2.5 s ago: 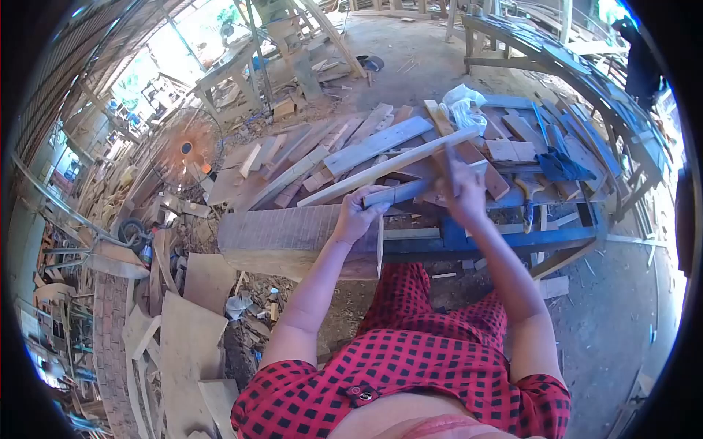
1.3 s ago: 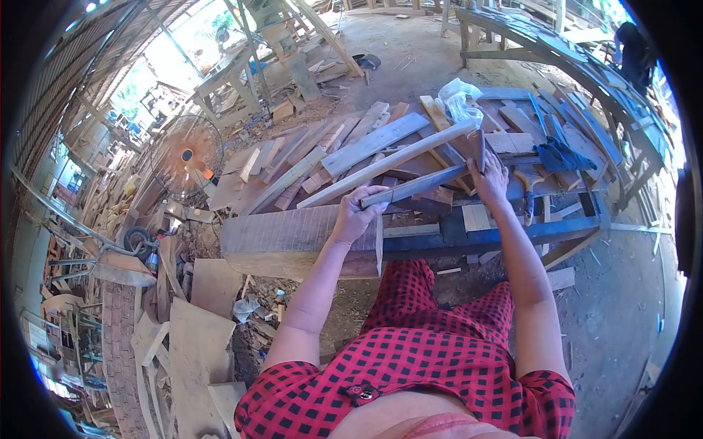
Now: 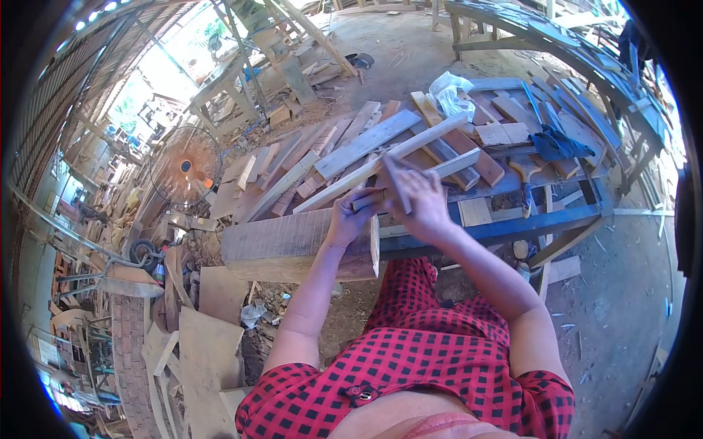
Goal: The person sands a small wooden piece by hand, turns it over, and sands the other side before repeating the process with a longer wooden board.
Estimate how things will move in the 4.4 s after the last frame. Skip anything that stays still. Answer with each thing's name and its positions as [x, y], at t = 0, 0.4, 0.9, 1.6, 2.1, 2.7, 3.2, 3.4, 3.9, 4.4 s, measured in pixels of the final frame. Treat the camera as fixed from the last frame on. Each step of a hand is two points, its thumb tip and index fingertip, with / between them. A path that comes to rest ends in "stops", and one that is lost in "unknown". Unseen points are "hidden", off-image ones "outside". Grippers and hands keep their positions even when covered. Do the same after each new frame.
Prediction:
dark sanding block: [397, 182] [423, 169] [447, 155] [465, 150] [406, 185] [472, 145] [385, 199] [419, 172] [421, 164] [427, 160]
left hand: [375, 206]/[376, 192] [377, 205]/[378, 191] [376, 206]/[378, 192] [376, 206]/[378, 191] [377, 206]/[379, 191] [377, 205]/[379, 192] [376, 206]/[378, 193] [375, 204]/[375, 191] [352, 185]/[369, 197] [348, 183]/[361, 194]
right hand: [387, 206]/[394, 172] [415, 189]/[421, 160] [435, 170]/[446, 150] [454, 165]/[464, 143] [397, 208]/[404, 172] [461, 156]/[473, 138] [382, 226]/[383, 186] [410, 194]/[417, 162] [410, 178]/[424, 147] [417, 177]/[425, 151]

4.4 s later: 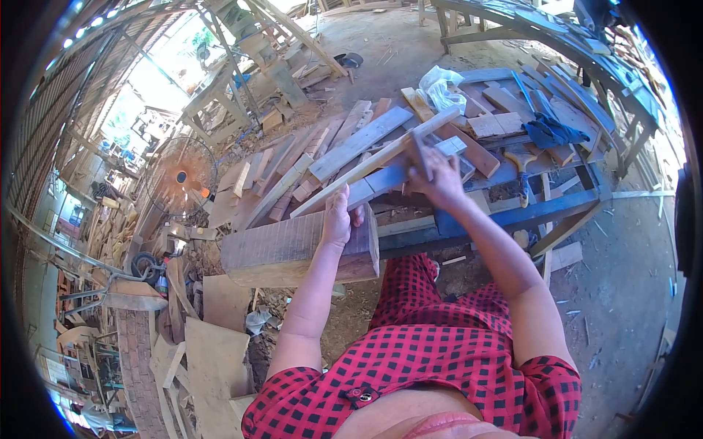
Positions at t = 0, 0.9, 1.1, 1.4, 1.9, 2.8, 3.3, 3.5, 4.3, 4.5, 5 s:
dark sanding block: [421, 156] [414, 164] [449, 140] [405, 160] [445, 141] [425, 153] [415, 157] [367, 195] [394, 182] [377, 200] [451, 145]
right hand: [412, 174]/[418, 147] [408, 185]/[414, 154] [441, 152]/[451, 134] [396, 178]/[404, 148] [437, 153]/[446, 136] [418, 170]/[426, 144] [404, 176]/[414, 141] [368, 219]/[370, 182] [386, 206]/[391, 165] [377, 228]/[374, 189] [438, 158]/[453, 136]

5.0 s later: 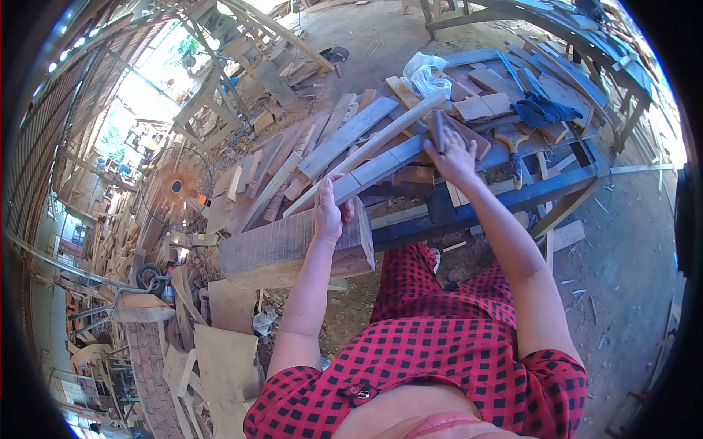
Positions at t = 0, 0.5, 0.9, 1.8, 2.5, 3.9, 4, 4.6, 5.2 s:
dark sanding block: [437, 131] [390, 163] [433, 121] [459, 162] [461, 161] [434, 127] [443, 119] [378, 177] [414, 141]
left hand: [323, 179]/[344, 178] [322, 179]/[344, 178] [323, 178]/[344, 178] [343, 187]/[332, 168] [354, 192]/[346, 179] [365, 202]/[360, 187] stops
right hand: [425, 145]/[439, 121] [384, 189]/[386, 150] [421, 134]/[435, 115] [450, 174]/[463, 144] [452, 174]/[464, 147] [424, 145]/[431, 117] [432, 133]/[442, 109] [378, 204]/[372, 164] [405, 160]/[414, 125]

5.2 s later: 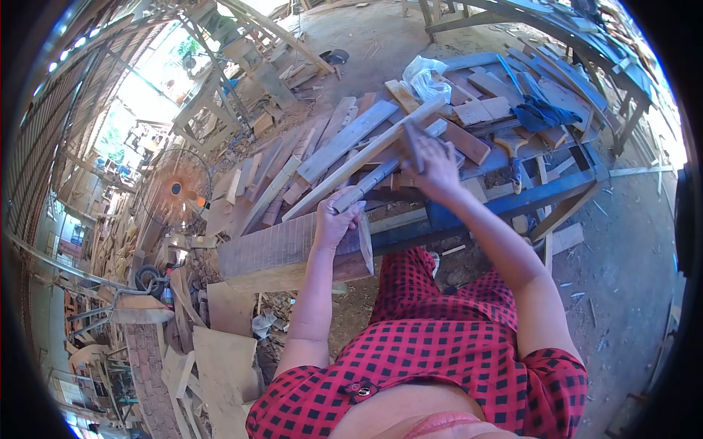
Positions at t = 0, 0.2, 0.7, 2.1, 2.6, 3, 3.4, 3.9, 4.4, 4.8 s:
dark sanding block: [413, 146] [360, 200] [438, 127] [383, 173] [418, 134] [417, 133] [376, 185] [428, 130] [377, 183] [436, 119]
right hand: [404, 165]/[413, 130] [358, 228]/[357, 191] [431, 143]/[439, 120] [379, 198]/[379, 160] [412, 150]/[418, 126] [408, 150]/[417, 125] [377, 209]/[370, 176] [419, 144]/[430, 124] [378, 209]/[373, 175] [426, 130]/[436, 114]

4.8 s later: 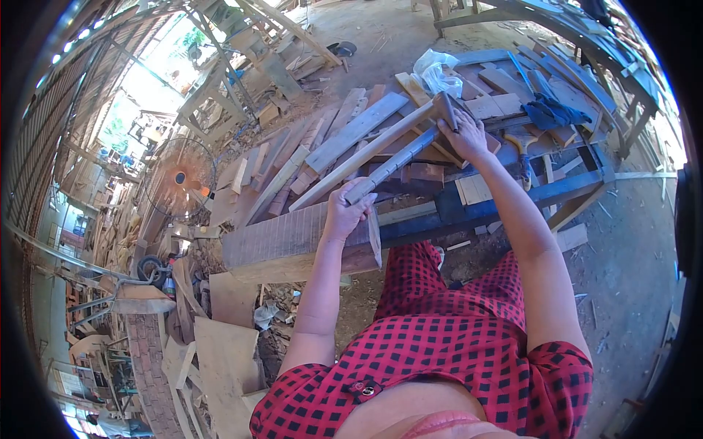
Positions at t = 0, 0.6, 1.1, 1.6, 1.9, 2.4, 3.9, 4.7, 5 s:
dark sanding block: [448, 112] [388, 171] [442, 116] [368, 192] [438, 118] [402, 155] [440, 125] [396, 169] [444, 112]
right hand: [438, 123]/[448, 108] [388, 197]/[383, 163] [434, 129]/[444, 110] [371, 218]/[363, 184] [433, 133]/[439, 112] [398, 177]/[399, 144] [433, 142]/[437, 118] [396, 195]/[394, 161] [435, 124]/[443, 107]

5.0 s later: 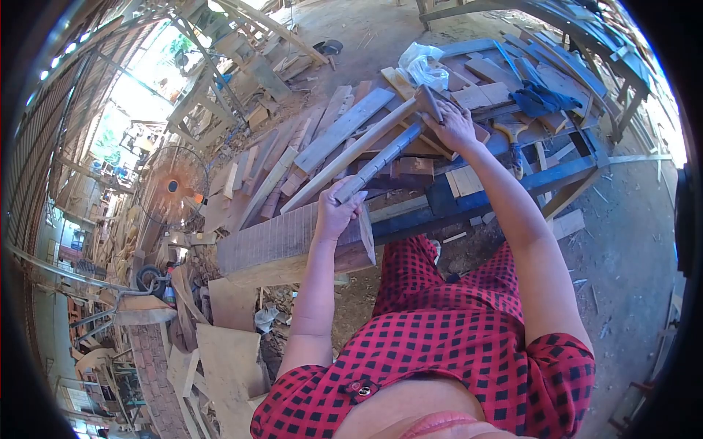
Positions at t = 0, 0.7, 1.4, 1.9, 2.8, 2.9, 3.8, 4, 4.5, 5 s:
dark sanding block: [431, 104] [392, 153] [350, 202] [433, 108] [429, 119] [439, 107] [429, 119] [436, 102] [356, 196] [452, 137]
right hand: [422, 118]/[429, 100] [389, 177]/[385, 144] [352, 229]/[345, 191] [425, 121]/[433, 101] [422, 135]/[430, 111] [431, 119]/[440, 102] [423, 133]/[426, 112] [429, 116]/[438, 103] [365, 222]/[348, 187] [443, 155]/[446, 124]

